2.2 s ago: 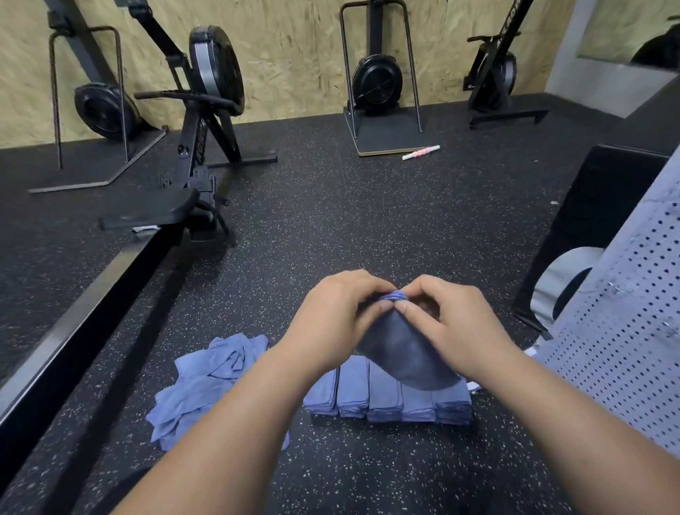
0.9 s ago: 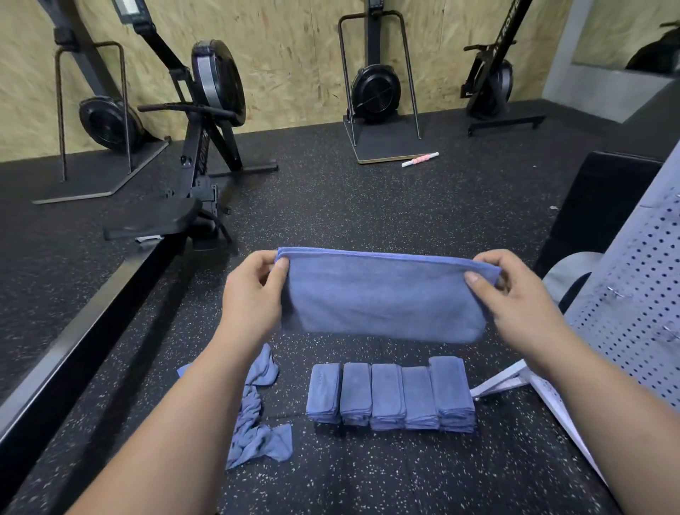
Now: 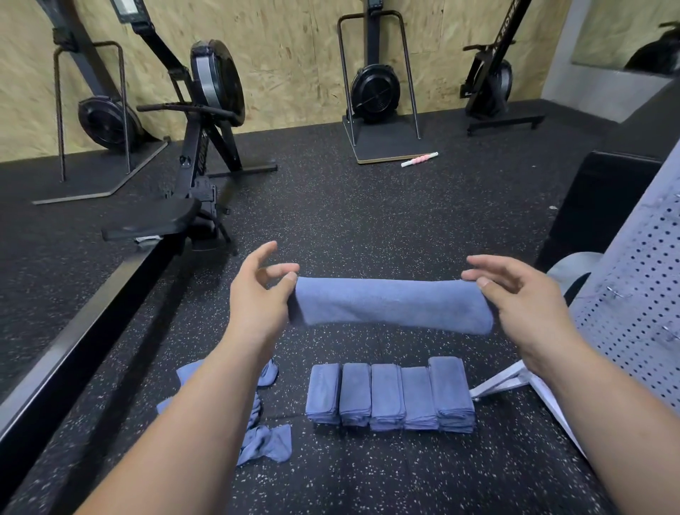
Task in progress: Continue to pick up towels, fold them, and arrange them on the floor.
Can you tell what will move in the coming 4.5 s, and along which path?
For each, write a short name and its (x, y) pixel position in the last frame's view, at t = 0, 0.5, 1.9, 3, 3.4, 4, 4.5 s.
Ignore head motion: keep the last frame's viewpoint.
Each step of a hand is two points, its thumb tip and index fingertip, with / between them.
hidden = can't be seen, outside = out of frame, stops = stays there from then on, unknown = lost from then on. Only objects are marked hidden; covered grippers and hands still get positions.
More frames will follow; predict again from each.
blue towel: (391, 304) (394, 301) (400, 307) (400, 315) (424, 316) (411, 323) (424, 384)
left hand: (289, 273)/(275, 244) (309, 297)/(317, 280) (314, 296)/(313, 296) (378, 307)/(378, 312) (403, 299)/(404, 307) (398, 313)/(383, 301) (418, 387)/(416, 359)
right hand: (483, 282)/(470, 261) (470, 303)/(465, 279) (473, 295)/(480, 292) (431, 307)/(429, 296) (435, 296)/(439, 281) (419, 315)/(431, 300) (431, 394)/(429, 371)

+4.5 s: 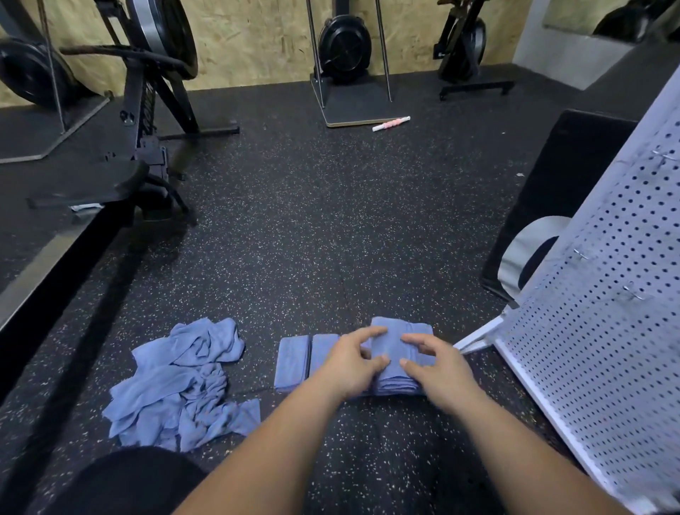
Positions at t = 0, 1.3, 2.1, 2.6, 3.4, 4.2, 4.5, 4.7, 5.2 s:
blue towel: (152, 391) (152, 391) (152, 391) (152, 391) (168, 388) (240, 452) (297, 442) (336, 427) (364, 349)
left hand: (387, 357)/(386, 329) (383, 363)/(380, 339) (305, 410)/(301, 385) (196, 442)/(190, 410) (158, 381)/(164, 380) (169, 389)/(153, 375) (204, 375)/(196, 369) (237, 356)/(229, 356) (271, 299)/(254, 304)
right hand: (401, 363)/(399, 340) (396, 367)/(395, 343) (341, 387)/(342, 361) (258, 412)/(258, 383) (251, 401)/(250, 378) (183, 403)/(183, 392) (223, 358)/(235, 358) (302, 337)/(313, 340) (420, 305)/(430, 311)

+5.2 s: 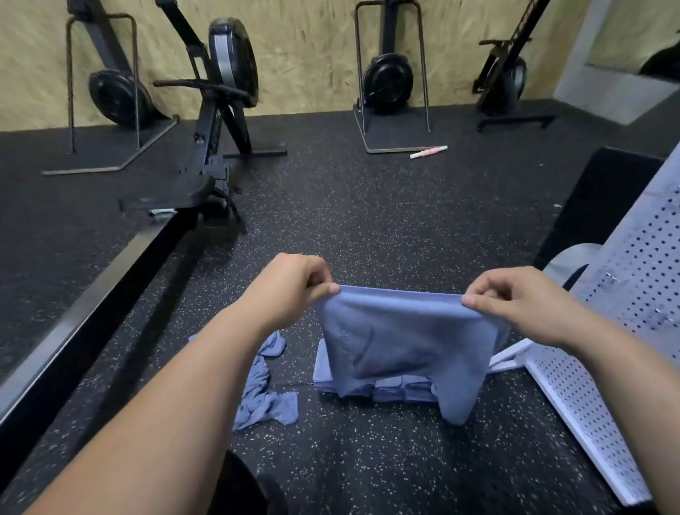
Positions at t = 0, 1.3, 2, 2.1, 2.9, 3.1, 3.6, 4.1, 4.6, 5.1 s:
blue towel: (409, 340) (427, 319) (400, 318) (394, 303) (391, 347) (387, 338) (402, 338) (395, 332) (386, 287) (392, 300)
left hand: (338, 287)/(325, 290) (397, 282)/(400, 266) (347, 263)/(348, 271) (343, 262)/(345, 268) (389, 272)/(394, 247) (401, 272)/(403, 252) (397, 280)/(401, 270) (376, 256)/(374, 261) (316, 234)/(316, 238) (314, 243)/(312, 246)
right hand: (463, 301)/(471, 307) (430, 281)/(435, 285) (462, 272)/(458, 271) (458, 269)/(451, 264) (409, 278)/(413, 275) (407, 280)/(419, 271) (411, 283)/(413, 287) (420, 291)/(419, 283) (462, 275)/(470, 278) (478, 254)/(479, 249)

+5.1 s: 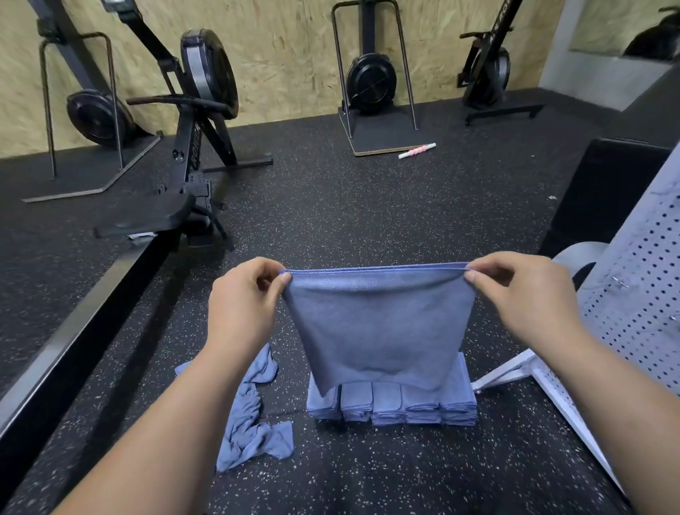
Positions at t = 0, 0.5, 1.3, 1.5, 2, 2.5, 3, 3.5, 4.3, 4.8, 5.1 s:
blue towel: (379, 326) (376, 312) (382, 337) (377, 330) (392, 365) (389, 342) (369, 335) (371, 332) (396, 361) (362, 315) (365, 327)
left hand: (284, 273)/(283, 277) (268, 272)/(265, 278) (326, 281)/(322, 286) (358, 288)/(354, 287) (375, 291)/(373, 291) (368, 286)/(379, 290) (335, 276)/(334, 274) (337, 287)/(332, 283) (374, 299)/(382, 291) (308, 260)/(318, 250) (292, 260)/(298, 251)
right hand: (469, 273)/(469, 267) (460, 266)/(461, 270) (433, 273)/(435, 272) (397, 287)/(398, 283) (388, 291)/(391, 289) (392, 295)/(397, 293) (420, 288)/(417, 287) (421, 291)/(420, 291) (388, 321)/(390, 299) (405, 362)/(425, 351) (412, 351)/(425, 331)

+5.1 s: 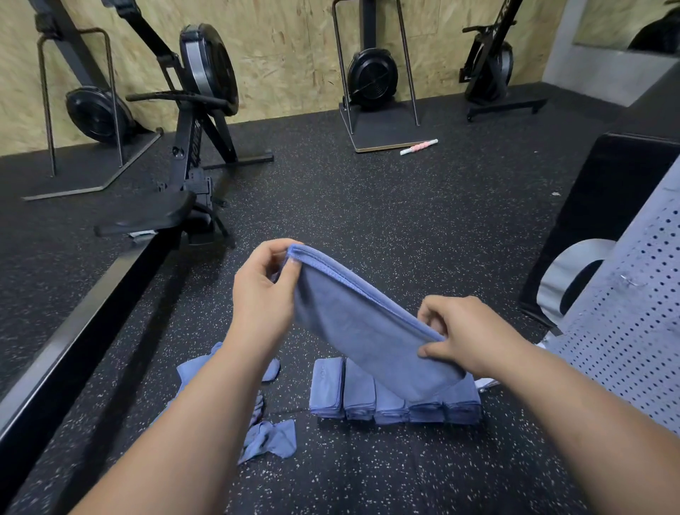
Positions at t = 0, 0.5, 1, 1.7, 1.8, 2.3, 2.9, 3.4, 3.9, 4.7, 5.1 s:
blue towel: (370, 327) (377, 314) (396, 300) (396, 304) (398, 310) (398, 303) (389, 290) (405, 311) (392, 289) (406, 305) (378, 323)
left hand: (295, 259)/(301, 250) (280, 263)/(283, 259) (285, 258)/(290, 258) (300, 277)/(290, 256) (312, 281)/(304, 261) (310, 298)/(316, 277) (289, 271)/(294, 277) (320, 307)/(320, 305) (385, 308)/(383, 287) (391, 290)/(378, 293) (361, 303)/(349, 284)
right hand: (417, 352)/(431, 331) (445, 330)/(457, 321) (478, 253)/(481, 271) (473, 273)/(472, 258) (468, 279)/(470, 263) (472, 301)/(466, 288) (467, 283)/(460, 271) (472, 290)/(479, 302) (403, 312)/(400, 287) (425, 290)/(424, 275) (389, 325)/(403, 278)

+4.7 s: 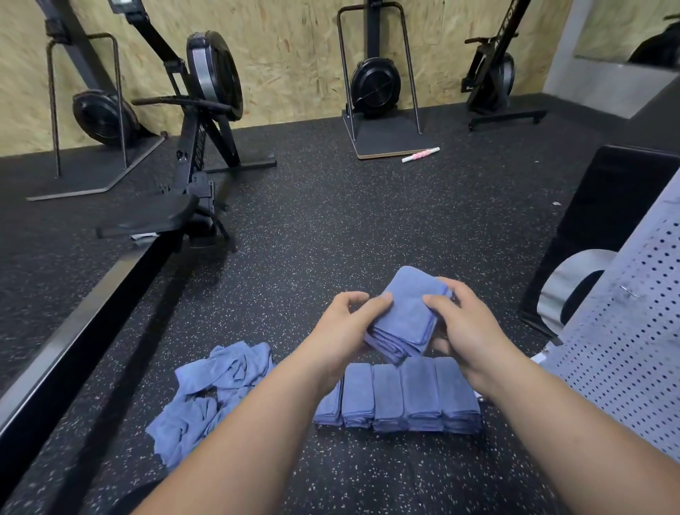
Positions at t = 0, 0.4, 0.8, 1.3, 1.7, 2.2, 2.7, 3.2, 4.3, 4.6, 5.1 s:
blue towel: (406, 312) (377, 329) (383, 363) (379, 419) (381, 387) (387, 378) stops
blue towel: hidden hidden hidden (232, 437) (232, 437) (232, 437) (232, 437) (232, 437) (226, 435) (226, 438) (218, 449)
left hand: (391, 297)/(378, 300) (361, 309)/(349, 290) (375, 363)/(376, 336) (369, 426)/(370, 392) (374, 399)/(375, 368) (380, 397)/(384, 366) (384, 396)/(385, 368) (351, 429)/(341, 390) (230, 466)/(225, 452) (214, 438)/(215, 435) (217, 386)/(214, 390)
right hand: (426, 297)/(424, 282) (389, 332)/(403, 285) (391, 362)/(391, 335) (383, 431)/(386, 399) (390, 397)/(392, 373) (396, 393)/(399, 367) (398, 398)/(399, 370) (382, 408)/(385, 382) (295, 445)/(295, 417) (281, 428)/(286, 402) (232, 432)/(233, 401)

